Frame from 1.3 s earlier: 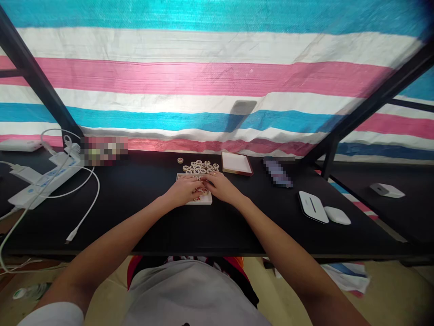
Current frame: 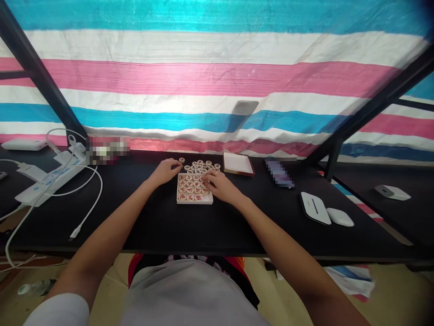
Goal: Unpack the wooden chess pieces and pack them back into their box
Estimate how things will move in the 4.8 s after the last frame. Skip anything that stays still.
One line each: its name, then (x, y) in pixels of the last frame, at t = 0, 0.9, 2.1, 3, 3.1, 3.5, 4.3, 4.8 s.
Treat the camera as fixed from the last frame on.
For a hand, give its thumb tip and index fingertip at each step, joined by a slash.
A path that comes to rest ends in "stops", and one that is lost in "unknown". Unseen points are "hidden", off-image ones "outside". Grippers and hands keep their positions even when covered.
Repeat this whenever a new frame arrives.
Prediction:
round wooden piece, red character: (182, 160) (172, 168) (190, 179) hidden hidden hidden hidden hidden
round wooden piece, black character: hidden hidden (213, 176) (205, 179) (205, 179) (206, 177) (205, 180) (204, 181)
left hand: (180, 167)/(181, 168) (173, 171)/(171, 170) (196, 182)/(196, 182) (182, 174)/(178, 180) stops
right hand: (204, 183)/(200, 183) (204, 183)/(200, 183) (217, 179)/(215, 177) (206, 181)/(205, 179) (203, 182)/(203, 181) (208, 177)/(205, 178) (205, 182)/(205, 180) (203, 188)/(204, 186)

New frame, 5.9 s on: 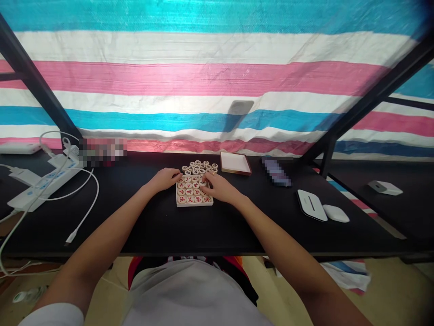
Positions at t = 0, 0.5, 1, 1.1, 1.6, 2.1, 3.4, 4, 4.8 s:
round wooden piece, black character: hidden hidden hidden hidden (209, 170) (209, 172) (205, 177) (202, 185) hidden
right hand: (202, 187)/(204, 184) (201, 187)/(203, 184) (202, 188)/(204, 183) (202, 188)/(204, 184) (214, 175)/(205, 172) (210, 179)/(205, 173) (203, 184)/(203, 182) (198, 193)/(203, 191) (215, 169)/(212, 168)

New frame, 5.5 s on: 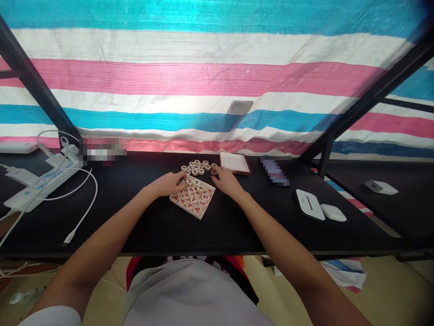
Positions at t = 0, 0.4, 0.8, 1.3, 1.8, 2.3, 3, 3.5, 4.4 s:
round wooden piece, black character: hidden hidden (201, 171) (201, 171) (201, 171) (201, 172) (208, 178) (207, 180) (201, 191)
left hand: (188, 185)/(187, 181) (184, 183)/(190, 176) (188, 186)/(183, 181) (191, 184)/(181, 181) (189, 185)/(179, 182) (184, 175)/(179, 185) (183, 176)/(178, 184) (183, 176)/(176, 184) (184, 182)/(179, 185)
right hand: (213, 176)/(212, 173) (206, 180)/(204, 175) (200, 193)/(195, 188) (203, 187)/(200, 183) (199, 186)/(200, 182) (211, 178)/(200, 171) (209, 178)/(208, 176) (211, 181)/(204, 180) (200, 197)/(200, 193)

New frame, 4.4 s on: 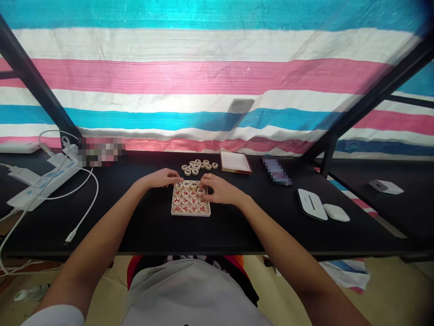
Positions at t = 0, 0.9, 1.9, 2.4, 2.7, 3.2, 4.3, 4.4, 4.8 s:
round wooden piece, black character: hidden (209, 173) (207, 176) (194, 188) (194, 188) (194, 184) hidden hidden hidden
round wooden piece, black character: (214, 165) (214, 165) (214, 165) (214, 165) (214, 165) (213, 166) (202, 175) (197, 181) (189, 186)
left hand: (184, 181)/(179, 185) (194, 193)/(192, 180) (201, 200)/(201, 197) (185, 179)/(181, 184) (185, 179)/(181, 183) (186, 192)/(186, 182) (188, 178)/(186, 180) stops
right hand: (201, 196)/(201, 192) (209, 177)/(205, 171) (207, 179)/(204, 174) (197, 193)/(196, 190) (195, 196)/(195, 194) (212, 175)/(210, 165) (202, 178)/(203, 174) (197, 185)/(197, 182) (189, 192)/(186, 190)

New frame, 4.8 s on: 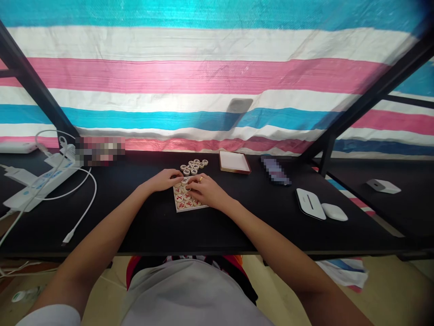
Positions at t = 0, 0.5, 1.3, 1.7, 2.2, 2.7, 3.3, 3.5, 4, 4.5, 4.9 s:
round wooden piece, black character: (186, 171) (186, 171) (186, 172) (185, 172) (185, 172) (173, 174) (170, 176) (175, 173) (179, 186) hidden hidden
left hand: (183, 178)/(184, 180) (188, 190)/(186, 178) (183, 171)/(187, 172) (181, 169)/(184, 174) (183, 172)/(186, 173) (175, 174)/(172, 177) (173, 180)/(170, 178) (179, 176)/(176, 171) (182, 196)/(178, 193) (174, 172)/(180, 169) (175, 174)/(185, 166)
right hand: (187, 192)/(184, 190) (196, 186)/(193, 177) (199, 191)/(194, 177) (199, 190)/(194, 177) (200, 189)/(196, 176) (200, 189)/(196, 176) (199, 189)/(195, 176) (200, 189)/(196, 176) (200, 189)/(196, 176) (199, 180)/(196, 175) (201, 178)/(195, 176)

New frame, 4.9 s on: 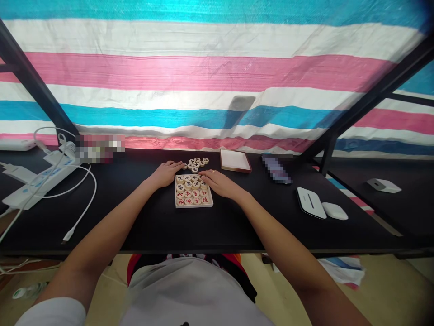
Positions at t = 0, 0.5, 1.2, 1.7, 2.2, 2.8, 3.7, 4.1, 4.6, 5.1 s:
round wooden piece, black character: (195, 168) (195, 168) (195, 168) (195, 168) (194, 170) (209, 172) (195, 189) (191, 190) stops
round wooden piece, black character: (184, 166) (174, 171) (181, 190) stops
left hand: (176, 172)/(186, 165) (176, 174)/(174, 173) (183, 198)/(177, 196) (182, 172)/(179, 175) (181, 175)/(180, 179) (177, 176)/(179, 179) stops
right hand: (202, 177)/(196, 175) (201, 179)/(196, 175) (201, 180)/(197, 174) (202, 179)/(196, 175) (197, 179)/(190, 174) (209, 175)/(206, 172) (193, 197)/(193, 194) (196, 187)/(190, 185) (206, 175)/(197, 168) (204, 176)/(196, 168)

